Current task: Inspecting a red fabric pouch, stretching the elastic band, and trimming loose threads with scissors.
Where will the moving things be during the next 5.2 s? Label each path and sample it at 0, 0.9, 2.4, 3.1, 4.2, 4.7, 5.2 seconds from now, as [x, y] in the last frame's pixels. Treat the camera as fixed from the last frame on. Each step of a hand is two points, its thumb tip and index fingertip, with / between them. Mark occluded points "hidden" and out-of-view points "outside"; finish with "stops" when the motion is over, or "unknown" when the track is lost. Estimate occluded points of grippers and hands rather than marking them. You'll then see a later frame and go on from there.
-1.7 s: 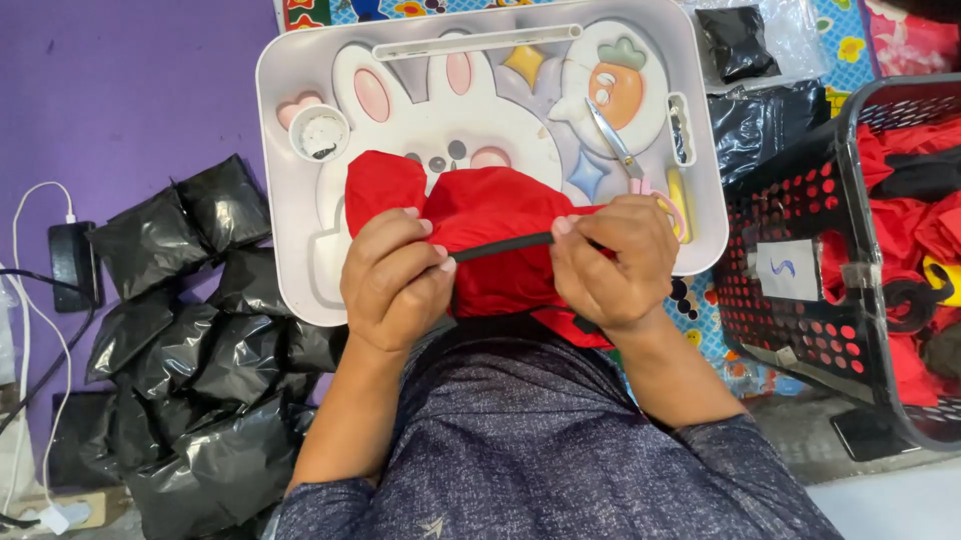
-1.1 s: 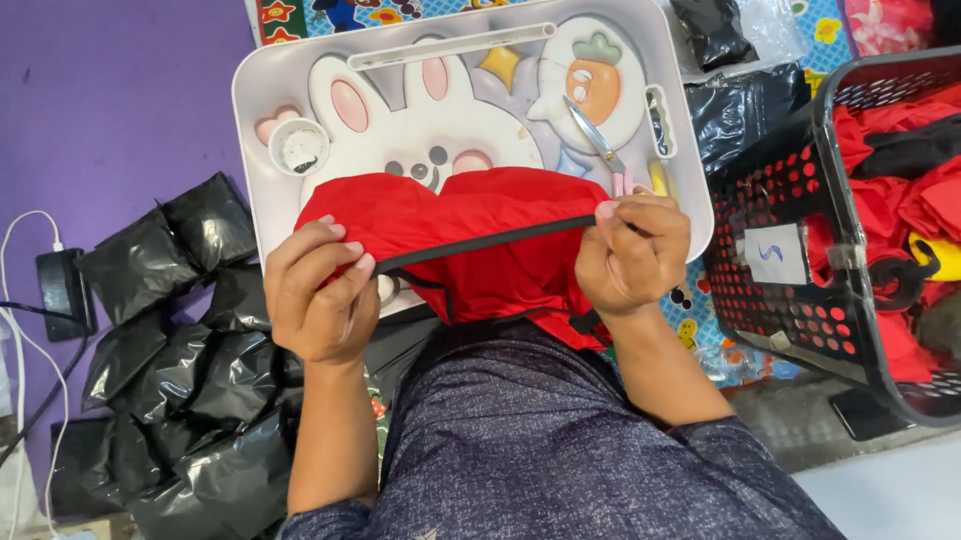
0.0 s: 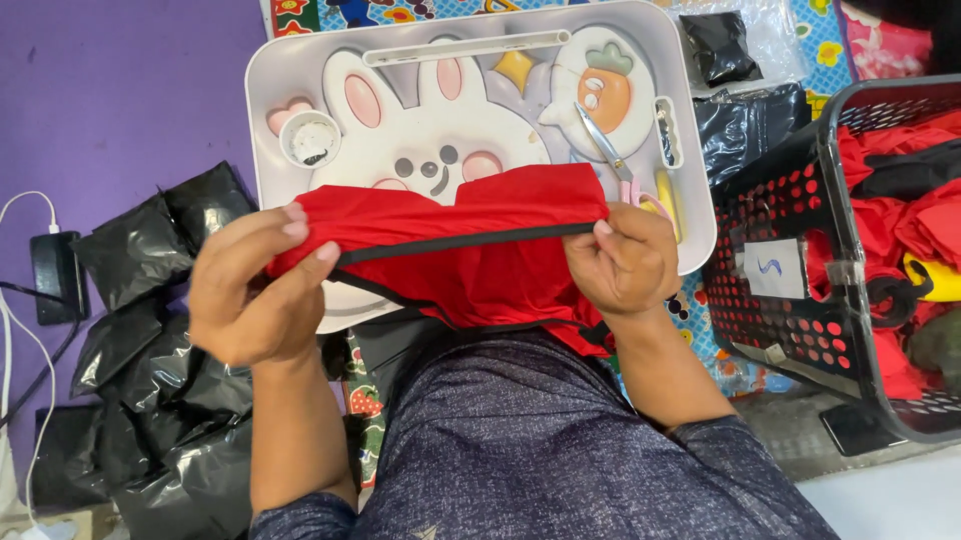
red fabric pouch with black elastic trim: [473, 247] [471, 245] [473, 188] [459, 194] [449, 211] [464, 215] [482, 230]
left hand: [328, 222]/[336, 255] [339, 196]/[330, 192] [431, 198]/[429, 194] [382, 203]/[372, 200] [342, 215]/[344, 203] [448, 226]/[400, 226] [370, 187]/[387, 200]
right hand: [608, 197]/[599, 218] [581, 197]/[570, 204] [544, 215]/[538, 226] [542, 209]/[542, 226] [553, 198]/[551, 197] [547, 193]/[541, 190] [584, 175]/[574, 190]

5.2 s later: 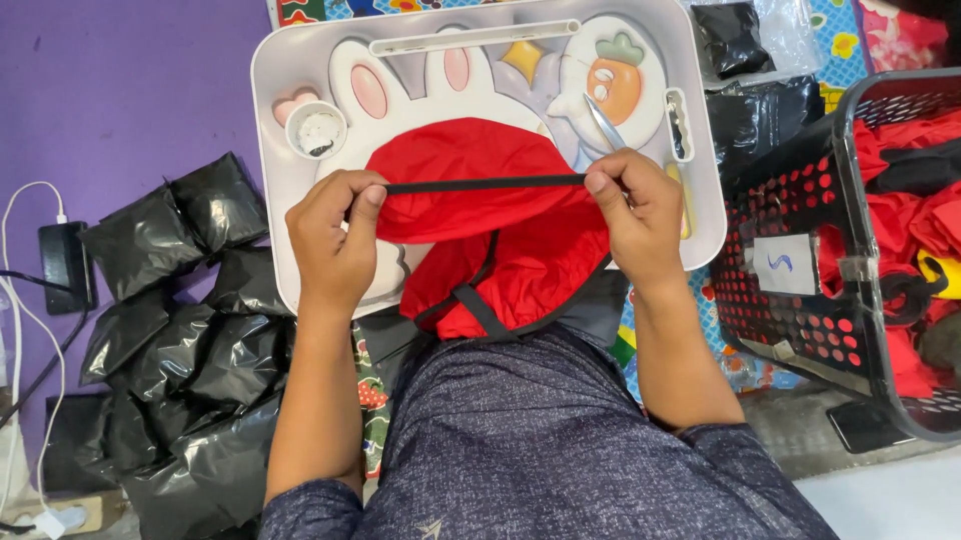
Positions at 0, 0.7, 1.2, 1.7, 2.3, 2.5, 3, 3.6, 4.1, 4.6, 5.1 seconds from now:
left hand: [375, 177]/[392, 190] [381, 212]/[391, 224] [399, 233]/[408, 230] [415, 244]/[431, 232] [454, 256]/[478, 247] [458, 257]/[482, 246] [497, 252]/[502, 243] [498, 249]/[506, 244] [485, 245]/[495, 229] [492, 238]/[493, 226] [470, 218]/[491, 224]
right hand: [593, 167]/[583, 183] [599, 172]/[589, 185] [588, 180]/[577, 191] [590, 179]/[578, 191] [488, 240]/[486, 238] [507, 239]/[503, 238] [515, 230]/[517, 232] [540, 220]/[535, 223] [526, 232]/[523, 228] [529, 232]/[526, 216] [525, 225]/[524, 210]

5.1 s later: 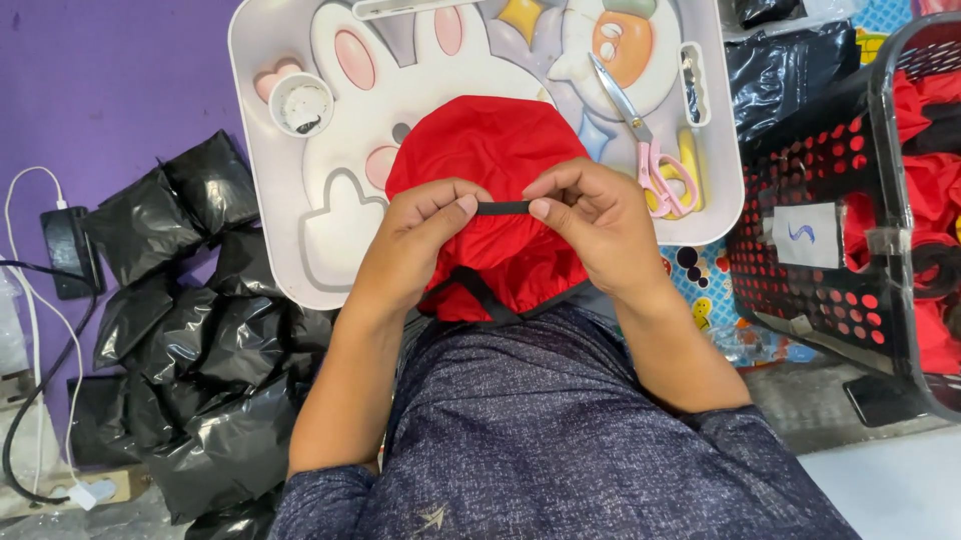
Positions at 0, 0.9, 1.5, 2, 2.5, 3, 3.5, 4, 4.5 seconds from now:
red fabric pouch with black elastic trim: [493, 199] [482, 197] [484, 207] [481, 216] [484, 231] [490, 230] [493, 230] [493, 225] [498, 220]
left hand: [471, 201]/[493, 206] [404, 188]/[409, 214] [410, 210]/[410, 223] [333, 205]/[317, 254] [336, 206]/[358, 222] [310, 199]/[332, 221] [374, 190]/[400, 207] [456, 222]/[469, 208] [361, 205]/[376, 237]
right hand: [530, 206]/[530, 189] [554, 198]/[555, 208] [603, 213]/[590, 245] [668, 180]/[663, 209] [648, 161]/[640, 164] [691, 152]/[683, 156] [622, 140]/[620, 128] [500, 222]/[506, 214] [627, 133]/[619, 143]

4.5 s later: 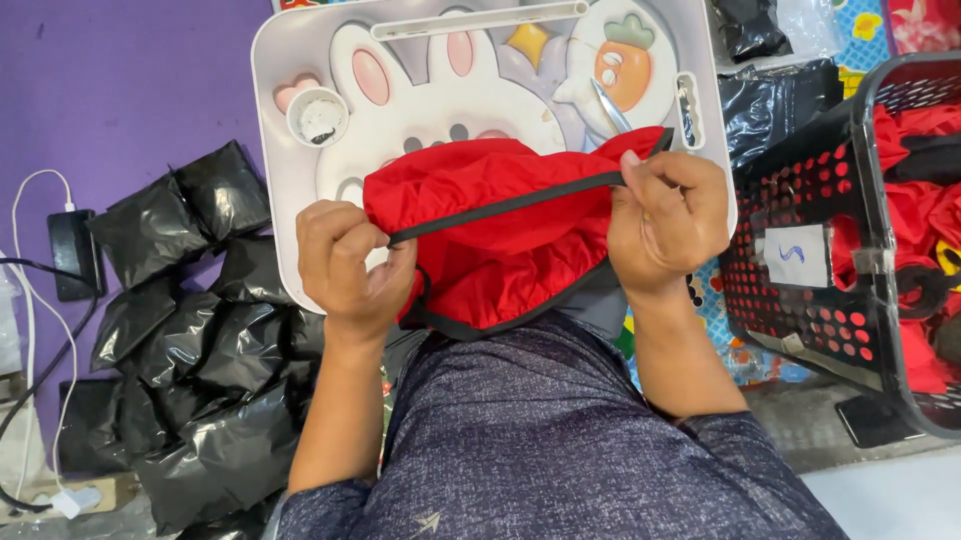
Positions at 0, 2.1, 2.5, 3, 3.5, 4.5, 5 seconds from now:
red fabric pouch with black elastic trim: [503, 228] [527, 241] [522, 236] [527, 240] [521, 238] [540, 215] [511, 217]
left hand: [371, 211]/[385, 242] [658, 259]/[701, 225] [576, 330]/[607, 300] [623, 466]/[655, 446] outside/[796, 519] [447, 201]/[452, 192] [381, 155]/[392, 184]
right hand: [626, 148]/[618, 157] [571, 180]/[554, 169] [583, 171]/[565, 165] [586, 174]/[573, 171] [585, 168]/[571, 161] [639, 139]/[629, 147] [674, 122]/[661, 154]

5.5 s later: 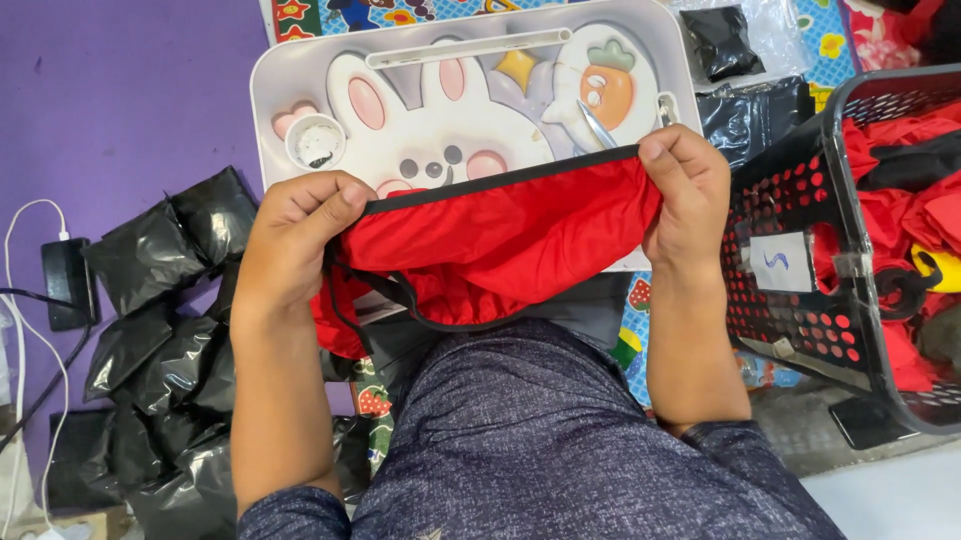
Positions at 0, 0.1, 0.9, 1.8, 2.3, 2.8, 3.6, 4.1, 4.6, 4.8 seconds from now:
red fabric pouch with black elastic trim: [488, 240] [489, 246] [496, 252] [483, 238] [503, 237] [511, 242] stops
pink-handled scissors: [601, 132] [601, 132] [601, 132] [601, 132] [601, 132] [601, 132] [601, 132] [601, 132] [601, 132] [614, 166]
left hand: [363, 184]/[369, 216] [366, 184]/[373, 219] [417, 236]/[446, 217] [447, 239]/[444, 168] [481, 232]/[452, 195] [497, 238]/[480, 183] [483, 216]/[459, 205] [494, 215]/[475, 211] [478, 201]/[448, 198] [464, 201]/[435, 199]
right hand: [648, 142]/[642, 165] [648, 144]/[640, 167] [587, 146]/[588, 133] [513, 226]/[517, 200] [500, 197]/[498, 213] [494, 202]/[495, 188] [497, 198]/[503, 191] [489, 189]/[488, 196] [651, 211]/[669, 196] [646, 220]/[656, 206]

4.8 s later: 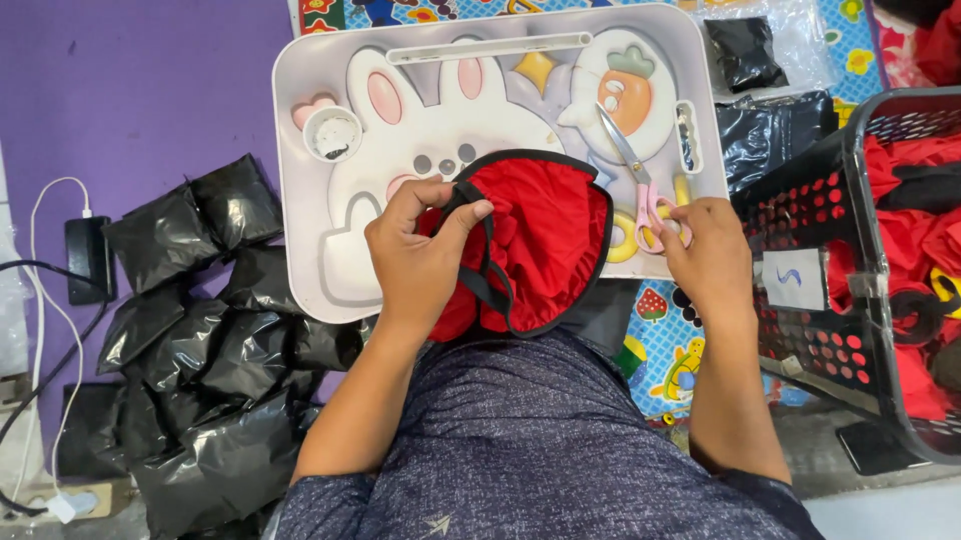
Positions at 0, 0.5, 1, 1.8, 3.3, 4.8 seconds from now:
red fabric pouch with black elastic trim: [526, 247] [513, 257] [506, 274] [499, 268] [492, 267] [498, 292]
pink-handled scissors: [640, 174] [637, 165] [622, 226] [570, 250] [580, 237] [545, 256]
left hand: [488, 200]/[459, 197] [470, 198]/[457, 186] [468, 200]/[462, 180] [466, 210]/[453, 186] [452, 211]/[449, 182] [445, 222]/[456, 195]
right hand: [663, 232]/[674, 218] [641, 224]/[658, 204] [609, 294]/[624, 251] [609, 284]/[606, 262] [571, 304]/[587, 271] [572, 292]/[567, 278]

